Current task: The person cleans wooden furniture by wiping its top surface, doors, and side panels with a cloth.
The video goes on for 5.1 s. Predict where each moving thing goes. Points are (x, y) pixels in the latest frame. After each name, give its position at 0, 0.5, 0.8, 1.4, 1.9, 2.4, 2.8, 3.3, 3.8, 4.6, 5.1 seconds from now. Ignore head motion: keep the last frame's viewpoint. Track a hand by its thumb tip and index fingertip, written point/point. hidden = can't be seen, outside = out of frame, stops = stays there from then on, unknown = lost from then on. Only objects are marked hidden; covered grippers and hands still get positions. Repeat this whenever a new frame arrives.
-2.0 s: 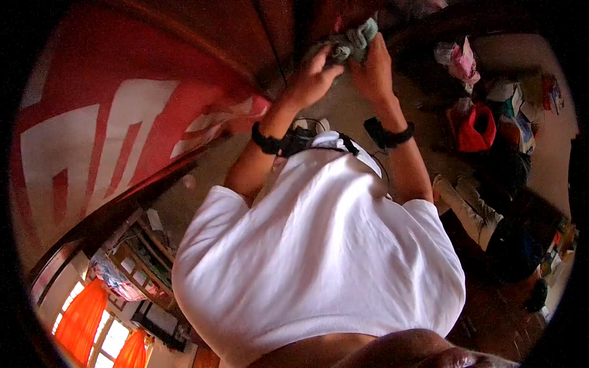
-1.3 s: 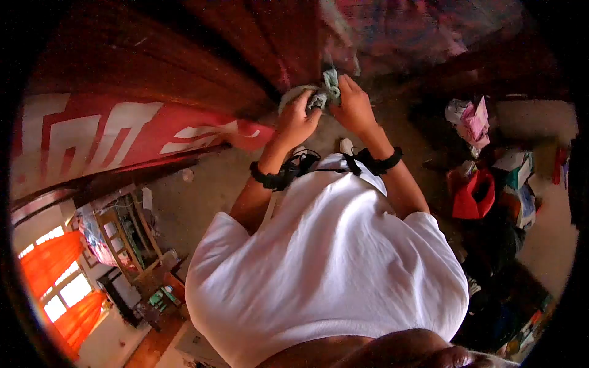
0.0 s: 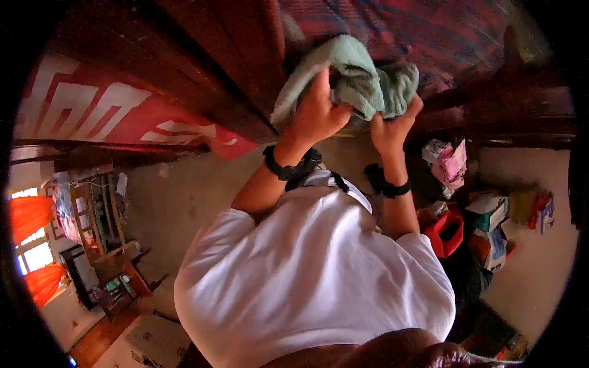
light green cloth: (354, 81) (305, 108) (306, 99) (363, 106) (418, 89) (405, 116) (453, 102) (418, 119) (441, 115) (446, 114) (484, 120)
left hand: (352, 96)/(340, 59) (313, 112)/(310, 99) (312, 114)/(310, 94) (368, 119)/(361, 97) (434, 103)/(436, 83) (421, 120)/(421, 115) (468, 122)/(471, 105) (413, 129)/(415, 112) (440, 126)/(440, 113) (452, 121)/(444, 113) (488, 136)/(487, 116)
right hand: (369, 106)/(398, 82) (315, 137)/(321, 102) (313, 144)/(317, 103) (374, 126)/(371, 113) (419, 115)/(436, 95) (407, 144)/(420, 125) (455, 117)/(478, 111) (435, 135)/(444, 122) (451, 119)/(464, 111) (454, 131)/(471, 122) (479, 121)/(503, 118)

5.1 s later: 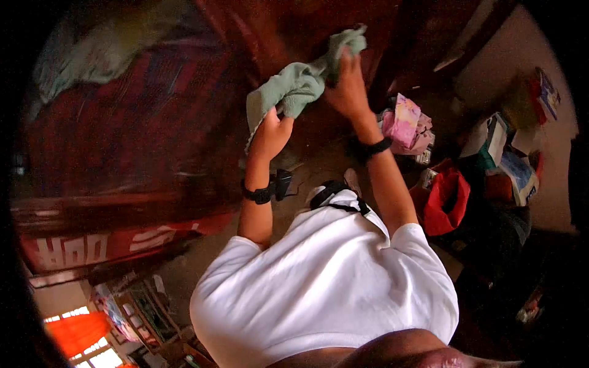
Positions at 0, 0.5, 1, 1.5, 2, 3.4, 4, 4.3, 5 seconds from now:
light green cloth: (302, 83) (319, 73) (351, 88) (303, 69) (369, 54) outside outside (310, 30) (288, 28)
left hand: (298, 102)/(287, 81) (323, 70)/(323, 64) (357, 80)/(354, 83) (307, 126)/(304, 90) (243, 37)/(200, 24) (258, 45)/(264, 44) (262, 50)/(255, 46) (270, 51)/(247, 39) (279, 56)/(244, 38)
right hand: (324, 82)/(342, 47) (339, 88)/(353, 68) (358, 106)/(360, 87) (322, 56)/(327, 21) (366, 52)/(382, 34) outside unknown

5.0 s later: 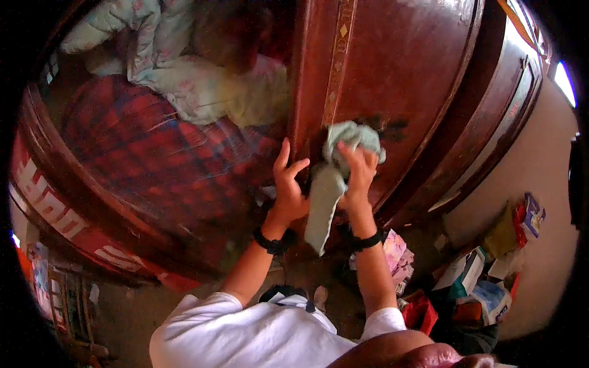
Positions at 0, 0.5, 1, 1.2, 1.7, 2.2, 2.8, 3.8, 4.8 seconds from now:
light green cloth: (339, 166) (380, 85) (398, 134) (339, 193) (356, 194) (349, 192) (376, 229) (406, 207) (397, 195)
left hand: (323, 185)/(306, 160) (312, 177)/(299, 163) (310, 173)/(298, 163) (318, 172)/(313, 162) (313, 176)/(303, 165) (314, 173)/(296, 164) (375, 261)/(373, 260) (405, 213)/(400, 195) (404, 195)/(401, 191)
right hand: (335, 172)/(341, 143) (391, 77)/(390, 31) (404, 140)/(409, 108) (342, 211)/(328, 198) (353, 204)/(365, 182) (362, 181)/(379, 158) (388, 236)/(392, 220) (426, 208)/(430, 198) (399, 191)/(414, 182)

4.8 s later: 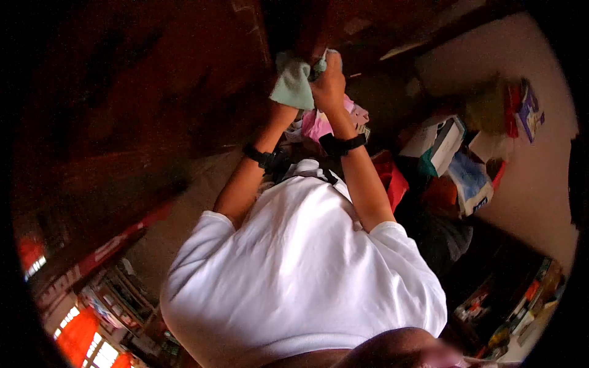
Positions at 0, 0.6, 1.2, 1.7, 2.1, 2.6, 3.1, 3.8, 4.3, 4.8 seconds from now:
light green cloth: (296, 79) (304, 76) (322, 71) (300, 71) (348, 126) (369, 183) (361, 225) (392, 261) (391, 261) (371, 262)
left hand: (309, 75)/(306, 69) (311, 111)/(313, 84) (314, 104)/(314, 77) (295, 75)/(296, 62) (335, 109)/(334, 104) (374, 163)/(379, 152) (342, 187)/(348, 189) (398, 266)/(405, 260) (403, 258)/(405, 250) (365, 254)/(363, 247)
right hand: (298, 73)/(323, 53) (312, 71)/(326, 47) (338, 73)/(356, 47) (308, 100)/(314, 74) (345, 141)/(351, 125) (380, 207)/(374, 204) (389, 267)/(392, 254) (374, 267)/(383, 265) (378, 269)/(392, 260) (369, 275)/(376, 275)

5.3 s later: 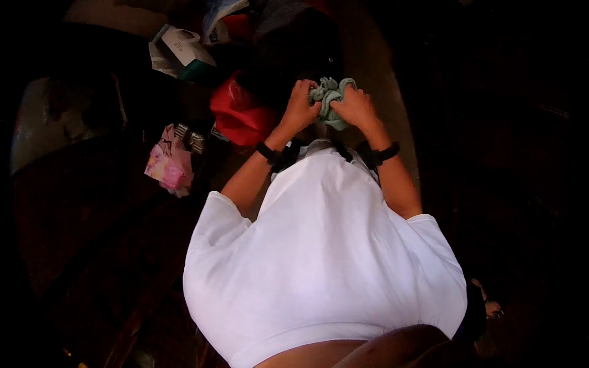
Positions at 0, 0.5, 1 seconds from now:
left hand: (318, 102)/(312, 85) (323, 122)/(323, 104) (318, 111)/(316, 108)
right hand: (335, 103)/(347, 94) (340, 107)/(347, 106) (342, 110)/(340, 109)

